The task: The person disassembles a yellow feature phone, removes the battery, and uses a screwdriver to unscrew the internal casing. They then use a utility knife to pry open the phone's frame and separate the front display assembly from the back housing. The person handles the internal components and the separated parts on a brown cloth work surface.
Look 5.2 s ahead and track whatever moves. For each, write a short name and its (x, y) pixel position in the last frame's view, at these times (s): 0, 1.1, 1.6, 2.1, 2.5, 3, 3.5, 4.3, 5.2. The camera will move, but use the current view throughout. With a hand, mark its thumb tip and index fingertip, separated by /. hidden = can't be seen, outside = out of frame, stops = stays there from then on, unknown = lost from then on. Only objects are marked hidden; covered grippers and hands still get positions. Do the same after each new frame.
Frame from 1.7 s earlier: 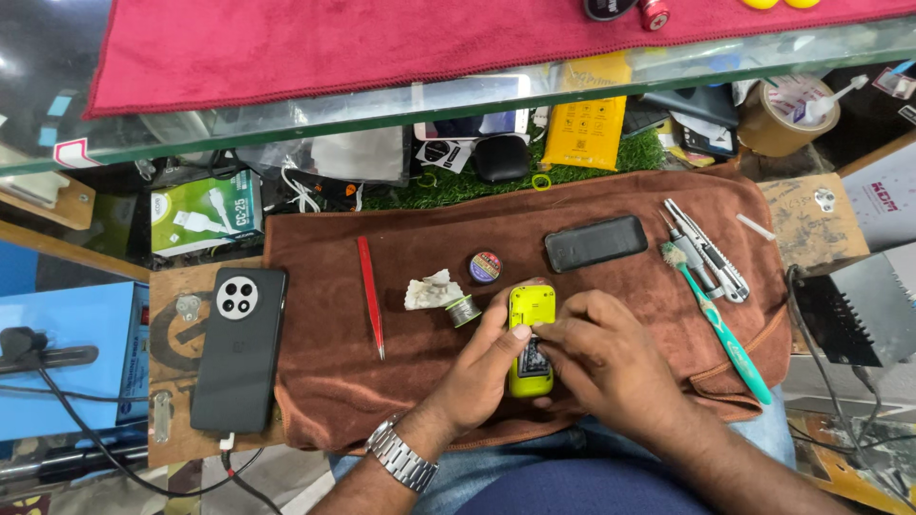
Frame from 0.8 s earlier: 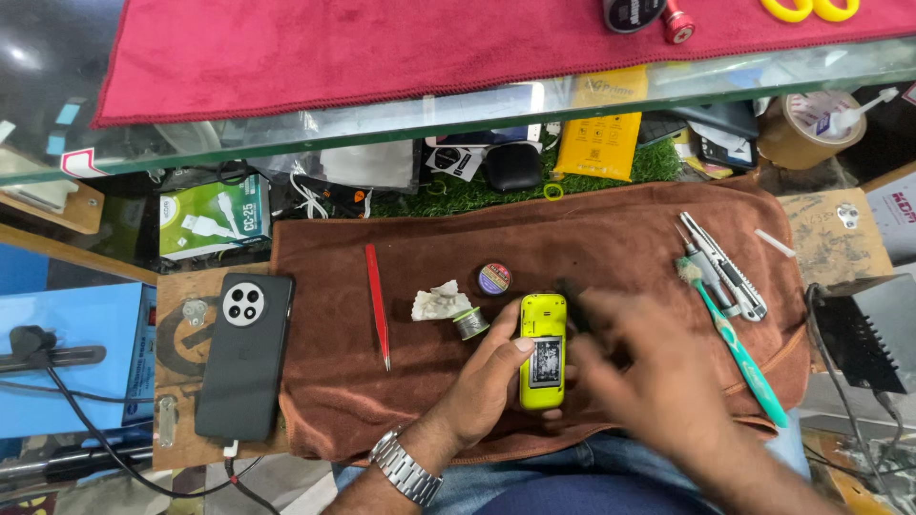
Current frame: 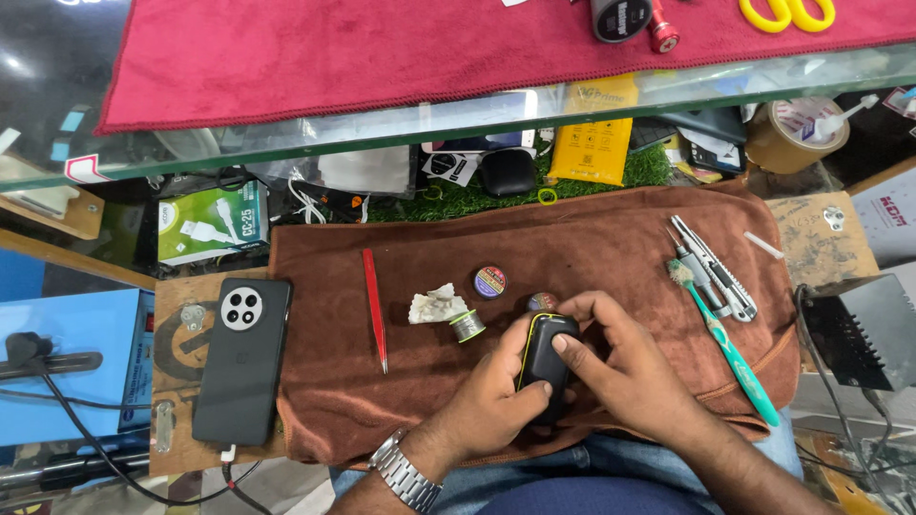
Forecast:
yellow feature phone: (535, 358) (545, 368) (541, 348) (544, 346) (548, 350) (545, 346) (552, 349) (535, 361) (534, 366)
left hand: (547, 390)/(556, 314) (541, 418)/(574, 364) (539, 366)/(536, 330) (539, 363)/(539, 330) (543, 366)/(540, 328) (541, 364)/(541, 332) (545, 368)/(548, 339) (538, 371)/(503, 294) (543, 376)/(511, 301)
right hand: (558, 343)/(556, 317) (542, 316)/(556, 322) (565, 371)/(552, 339) (567, 366)/(552, 334) (571, 375)/(557, 360) (568, 374)/(547, 347) (572, 375)/(562, 359) (562, 430)/(544, 343) (555, 433)/(546, 364)

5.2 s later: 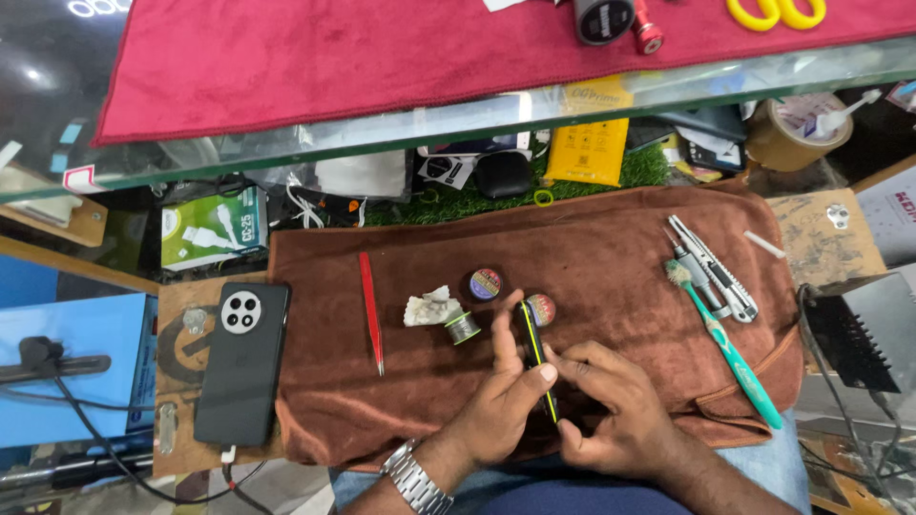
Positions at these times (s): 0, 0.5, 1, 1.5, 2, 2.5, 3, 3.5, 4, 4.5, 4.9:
yellow feature phone: (538, 360) (533, 357) (541, 362) (559, 381) (567, 384) (549, 375) (547, 378) (537, 368) (532, 363) (533, 362) (521, 363)
left hand: (547, 371)/(515, 296) (544, 368)/(515, 291) (554, 376)/(529, 295) (576, 407)/(569, 320) (578, 411)/(586, 327) (558, 393)/(569, 317) (557, 396)/(558, 320) (548, 378)/(548, 309) (537, 367)/(523, 300) (540, 372)/(523, 303) (524, 365)/(513, 301)
right hand: (561, 427)/(550, 358) (561, 420)/(538, 330) (561, 415)/(543, 320) (585, 350)/(556, 330) (588, 356)/(563, 338) (571, 355)/(543, 329) (565, 374)/(532, 334) (556, 358)/(574, 276) (551, 424)/(545, 302) (549, 414)/(541, 306) (545, 421)/(537, 302)

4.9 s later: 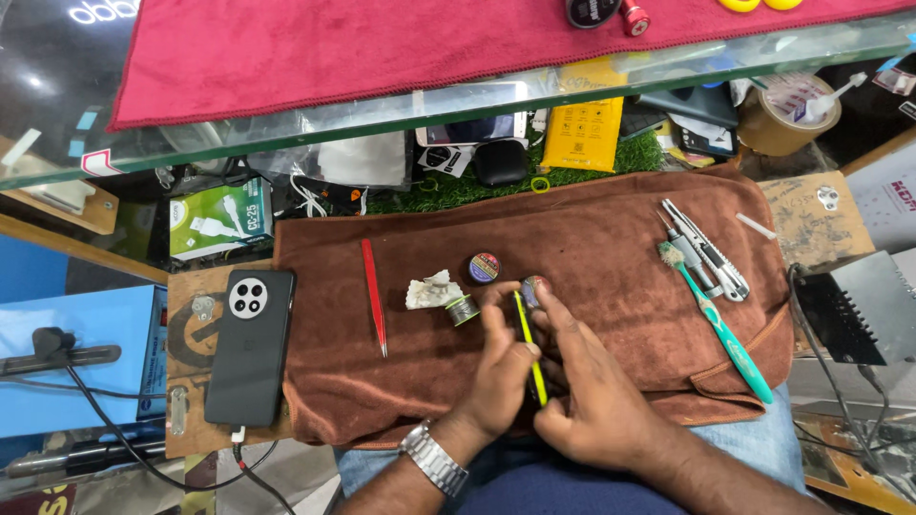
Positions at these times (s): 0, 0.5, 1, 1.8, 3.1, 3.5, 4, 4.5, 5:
yellow feature phone: (530, 348) (522, 350) (533, 354) (545, 364) (569, 351) (569, 358) (564, 362) stops
black phone back cover: (545, 335) (528, 318) (630, 286) stops
phone battery: hidden hidden (535, 364) (549, 375) (638, 297) stops
grey precision screwdriver: (690, 255) (690, 255) (690, 255) (690, 255) (804, 261) (631, 320) (603, 328) (581, 328) (573, 326)
left hand: (532, 350)/(522, 288) (515, 335)/(513, 279) (516, 336)/(545, 281) (528, 341)/(550, 297) (586, 380)/(564, 325) (584, 385)/(563, 327) stops
right hand: (552, 403)/(547, 287) (555, 392)/(524, 329) (642, 306)/(658, 281) (549, 422)/(550, 339) (776, 254)/(788, 262) (627, 323)/(647, 296) (601, 340)/(595, 313) (583, 346)/(588, 316) (576, 344)/(570, 313)

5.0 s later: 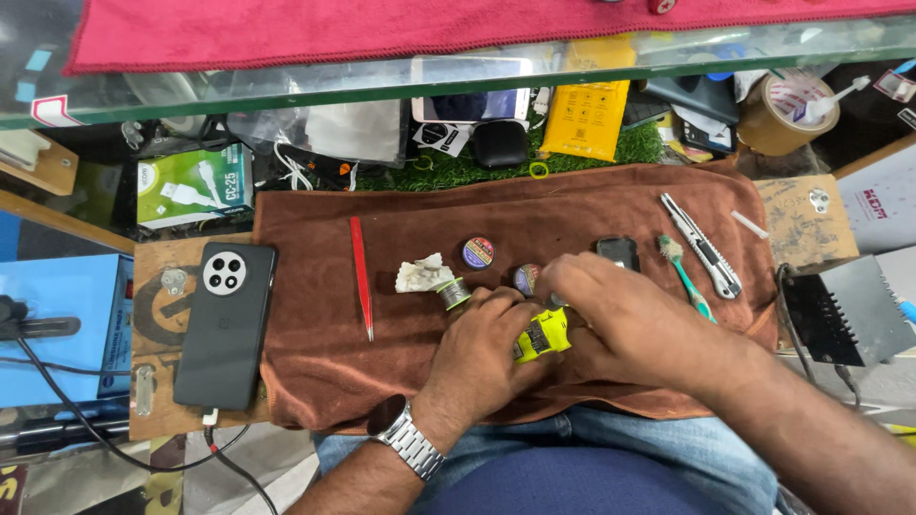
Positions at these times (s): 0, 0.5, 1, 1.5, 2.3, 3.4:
grey precision screwdriver: (555, 300) (556, 304) (579, 305) (624, 322) (599, 334) (618, 333)
left hand: (554, 363)/(539, 309) (553, 365)/(536, 308) (552, 367)/(534, 308) (548, 347)/(540, 337) (550, 346)/(533, 335) (549, 347)/(546, 335)
right hand: (555, 321)/(551, 289) (573, 332)/(559, 286) (600, 333)/(593, 299) (631, 333)/(645, 315) (616, 357)/(596, 319) (610, 353)/(614, 314)

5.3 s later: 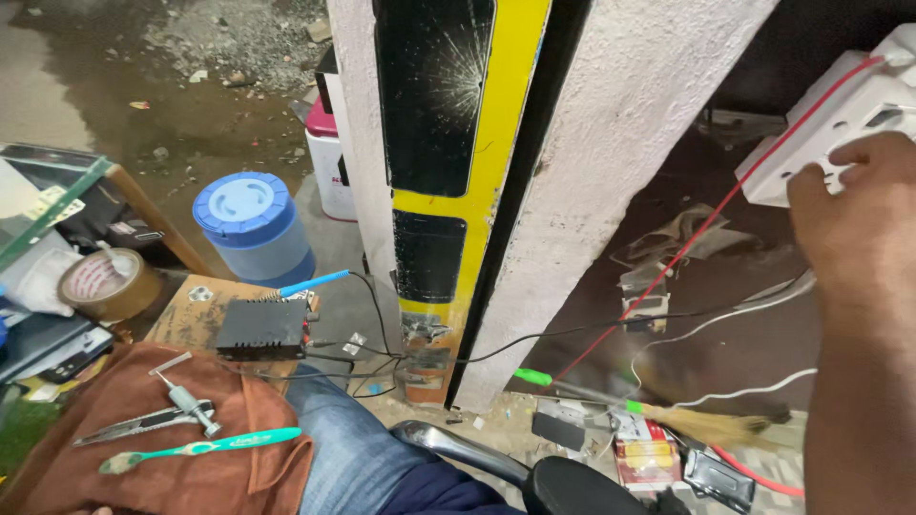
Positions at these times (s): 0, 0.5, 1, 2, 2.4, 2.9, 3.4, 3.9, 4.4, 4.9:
grey precision screwdriver: (189, 405) (189, 405) (189, 405) (189, 405) (189, 405) (190, 402) (154, 431) (103, 471) stops
silver utility knife: (146, 422) (146, 422) (146, 422) (146, 422) (146, 422) (146, 422) (79, 422) outside outside outside
black two-pin power plug: hidden (848, 205) (763, 186) hidden hidden hidden hidden hidden hidden hidden
right hand: (810, 193)/(840, 175) (844, 217)/(879, 174) (751, 207)/(780, 166) outside outside (160, 421)/(161, 399) (68, 461)/(74, 415) outside outside outside

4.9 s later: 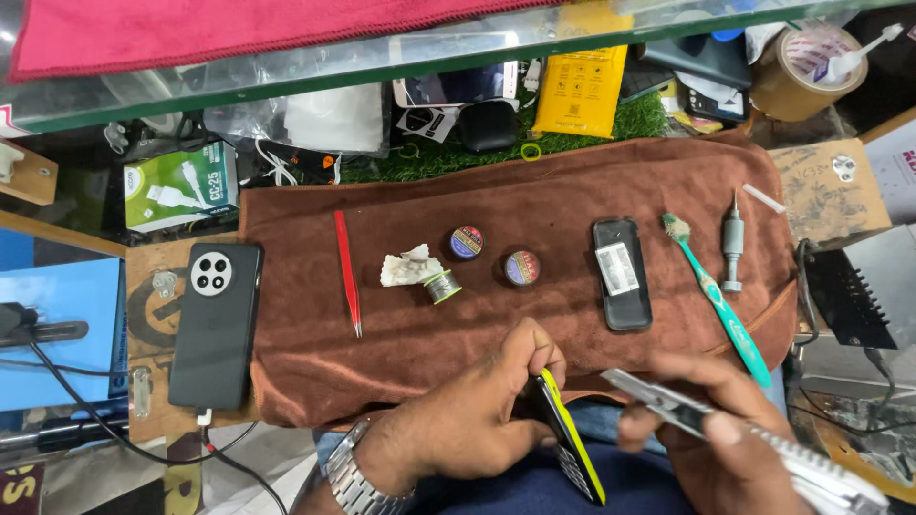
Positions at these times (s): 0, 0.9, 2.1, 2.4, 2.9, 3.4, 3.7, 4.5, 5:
yellow feature phone: (564, 433) (557, 427) (559, 422) (560, 422) (561, 423) (558, 420) (559, 395) (541, 371) (522, 363)
silver utility knife: (737, 436) (641, 510) (682, 512) outside (722, 461) (723, 508) (729, 453) (653, 444) (654, 491)
left hand: (546, 439)/(539, 374) (543, 436)/(539, 370) (539, 388)/(530, 367) (537, 385)/(523, 371) (546, 383)/(519, 369) (543, 383)/(516, 372) (528, 353)/(503, 342) (539, 372)/(503, 308) (513, 353)/(476, 305)
right hand: (729, 430)/(664, 386) (610, 476)/(603, 452) (622, 482)/(612, 452) (617, 493)/(613, 473) (641, 441)/(621, 435) (635, 490)/(619, 472) (679, 427)/(642, 413) (595, 447)/(624, 406) (614, 469)/(620, 446)

